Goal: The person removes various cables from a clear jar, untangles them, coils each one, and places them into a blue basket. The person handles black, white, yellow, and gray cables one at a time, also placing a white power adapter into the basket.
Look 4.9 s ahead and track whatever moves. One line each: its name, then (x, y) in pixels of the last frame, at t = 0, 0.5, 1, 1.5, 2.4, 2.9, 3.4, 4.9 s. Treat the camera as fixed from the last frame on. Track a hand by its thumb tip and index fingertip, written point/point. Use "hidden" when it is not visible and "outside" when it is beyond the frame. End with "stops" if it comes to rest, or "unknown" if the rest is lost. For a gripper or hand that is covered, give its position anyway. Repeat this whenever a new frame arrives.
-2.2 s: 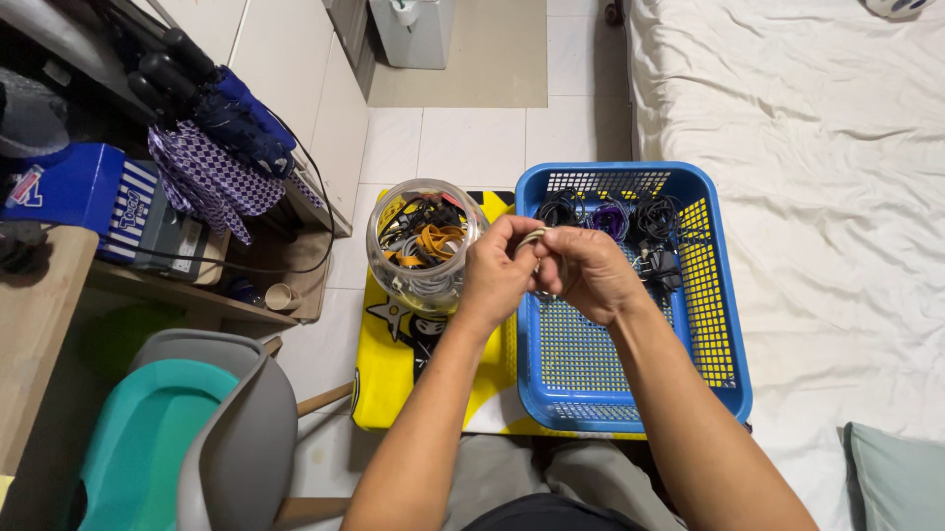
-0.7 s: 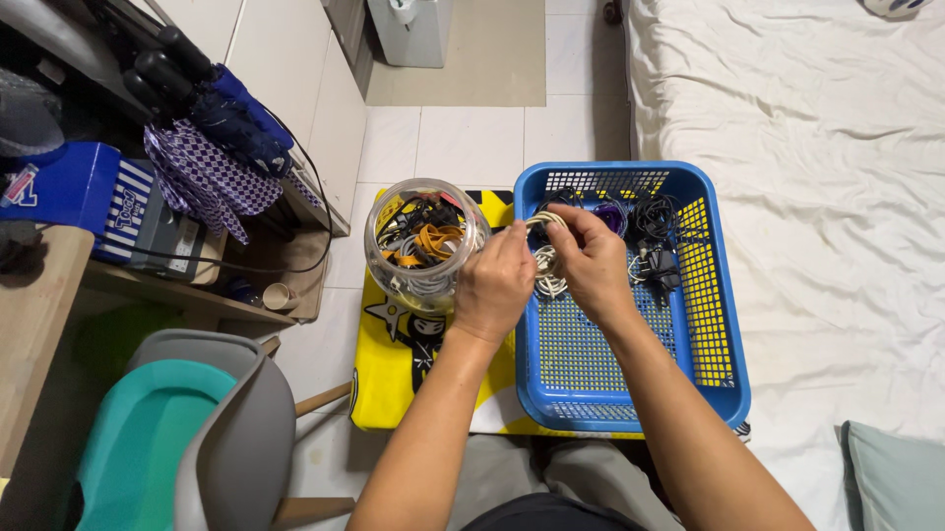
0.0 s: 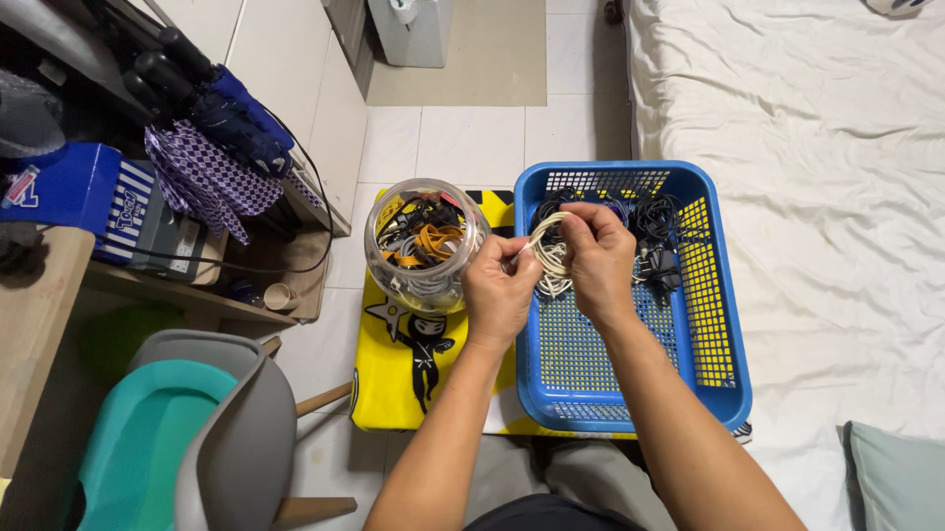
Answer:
left hand: (534, 248)/(532, 247) (545, 251)/(516, 230) (532, 243)/(529, 228) (533, 246)/(539, 224) (541, 236)/(522, 241) (544, 244)/(533, 246) (553, 244)/(546, 249) (536, 241)/(530, 223)
right hand: (567, 217)/(562, 211) (560, 218)/(559, 204) (565, 231)/(561, 232) (572, 233)/(571, 233) (554, 243)/(555, 241) (563, 224)/(557, 221) (566, 215)/(560, 226) (572, 244)/(570, 237)

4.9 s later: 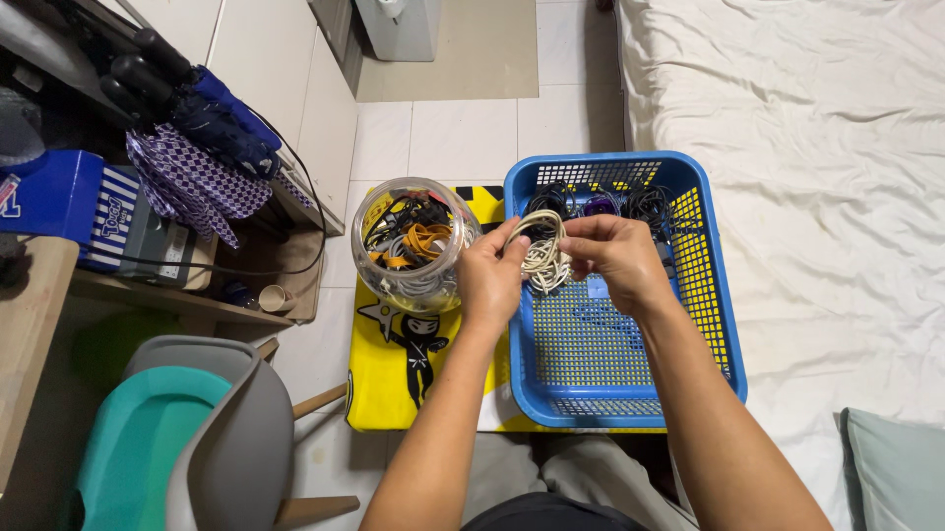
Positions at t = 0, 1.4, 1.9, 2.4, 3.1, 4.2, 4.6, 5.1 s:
short off-white USB cable: (537, 237) (541, 242) (538, 246) (526, 248) (545, 255) (596, 247) (602, 257) (590, 249)
left hand: (527, 238)/(521, 219) (526, 240)/(534, 226) (520, 241)/(531, 230) (509, 242)/(518, 234) (532, 249)/(541, 236) (574, 262)/(567, 243) (581, 279)/(581, 269) (579, 286)/(570, 263)
right hand: (564, 240)/(562, 233) (560, 243)/(555, 236) (554, 243)/(550, 236) (544, 258)/(543, 248) (551, 253)/(563, 253) (610, 255)/(626, 244) (609, 274)/(613, 266) (589, 273)/(599, 256)

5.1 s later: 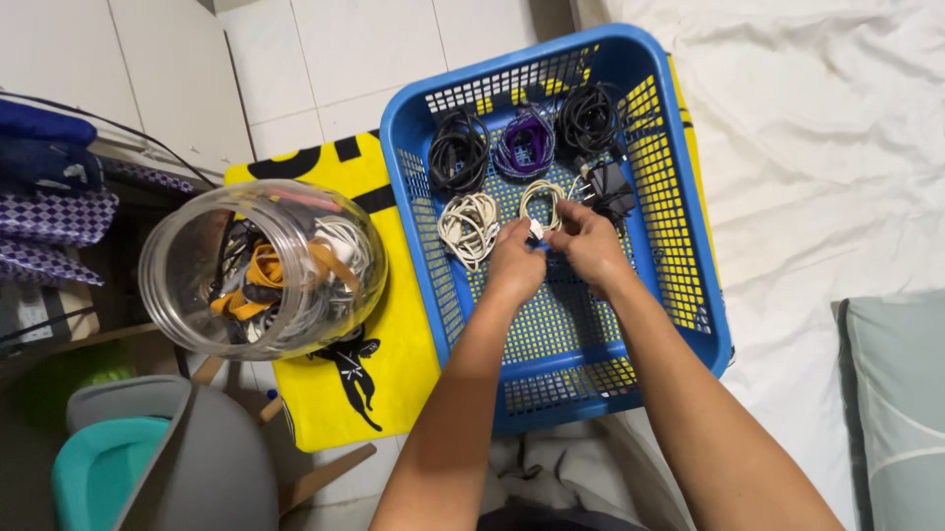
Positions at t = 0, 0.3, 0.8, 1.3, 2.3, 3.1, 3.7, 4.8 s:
short off-white USB cable: (542, 208) (542, 205) (547, 242) stops
flat orange-yellow cable: (258, 276) (258, 276) (258, 276) (258, 276) (341, 261) (190, 320) (153, 476) (229, 401)
left hand: (539, 250)/(524, 220) (539, 249)/(525, 216) (535, 234)/(522, 206) (313, 249)/(300, 215) (331, 295)/(328, 282) (158, 336)/(174, 317) (16, 449)/(43, 400) (159, 323)/(212, 351)
right hand: (547, 235)/(558, 204) (542, 233)/(556, 205) (539, 236)/(545, 204) (376, 277)/(363, 240) (302, 317)/(295, 285) (232, 332)/(220, 296) (197, 385)/(241, 412) (224, 374)/(294, 425)

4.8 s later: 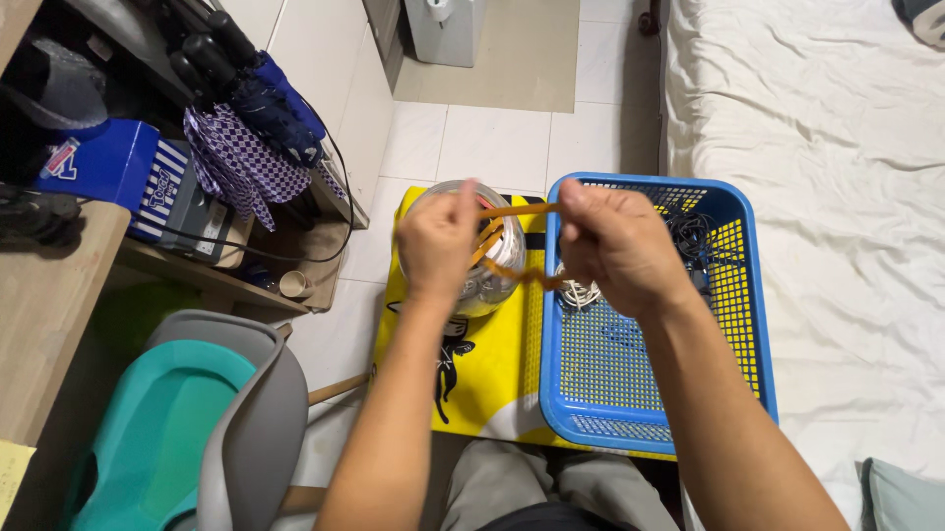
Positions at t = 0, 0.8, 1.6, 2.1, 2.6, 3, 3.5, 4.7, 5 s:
flat orange-yellow cable: (509, 229) (524, 219) (525, 223) (510, 218) (546, 245) (524, 234) (562, 235) (563, 249) (553, 249)
left hand: (472, 182)/(461, 223) (523, 178)/(512, 219) (526, 176)/(524, 219) (480, 189)/(469, 230) (580, 284)/(558, 289) (539, 225)/(532, 225) (557, 257)/(552, 275) (583, 284)/(556, 301) (566, 216)/(551, 240)
right hand: (573, 184)/(577, 232) (542, 203)/(545, 241) (537, 211)/(539, 247) (572, 196)/(550, 226) (561, 203)/(544, 191) (551, 241)/(521, 268) (590, 189)/(562, 190) (559, 213)/(537, 214) (569, 234)/(543, 263)

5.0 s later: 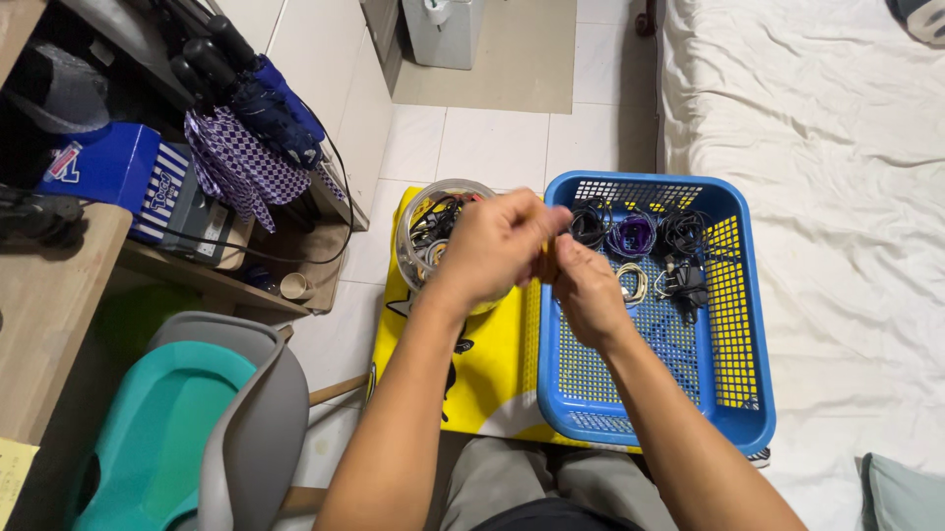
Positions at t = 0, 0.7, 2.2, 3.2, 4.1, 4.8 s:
flat orange-yellow cable: (548, 248) (567, 220) (554, 272) (557, 264) (555, 247) (547, 287)
left hand: (560, 215)/(546, 239) (564, 293)/(540, 302) (541, 219)/(536, 230) (558, 207)/(547, 226) (562, 281)/(550, 269) (541, 251)/(536, 251)
right hand: (564, 233)/(539, 262) (584, 205)/(549, 194) (620, 254)/(526, 270) (623, 263)/(531, 262) (571, 242)/(538, 241) (543, 299)/(543, 296)

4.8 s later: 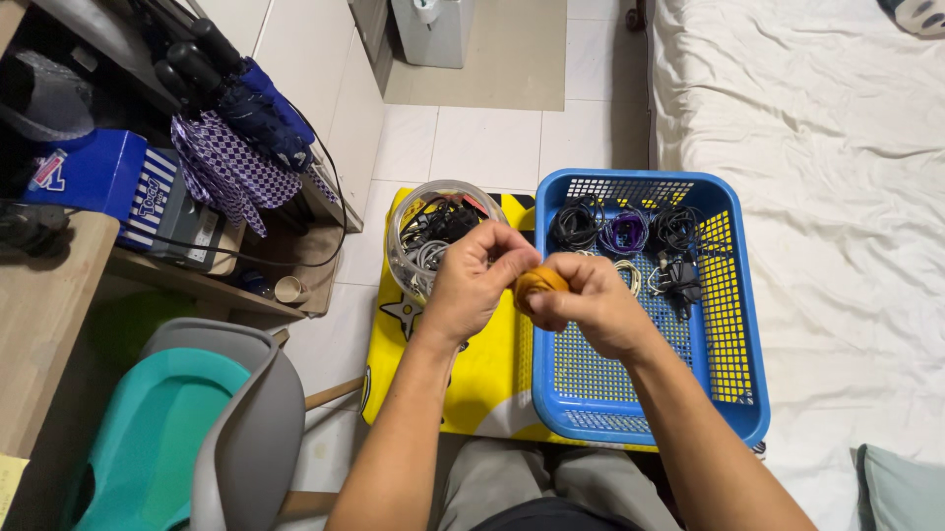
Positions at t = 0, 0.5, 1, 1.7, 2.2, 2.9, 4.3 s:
flat orange-yellow cable: (540, 288) (551, 282) (551, 278) (546, 272) (565, 259) (561, 259) (581, 249)
left hand: (534, 251)/(529, 251) (531, 264)/(539, 253) (543, 287)/(540, 234) (543, 278)/(528, 244) (536, 269)/(541, 255) (533, 237)/(539, 227) (573, 251)/(555, 225)
right hand: (536, 300)/(536, 297) (552, 257)/(555, 242) (560, 255)/(563, 243) (555, 251)/(554, 240) (566, 246)/(561, 233) (582, 245)/(574, 230) (599, 241)/(597, 220)

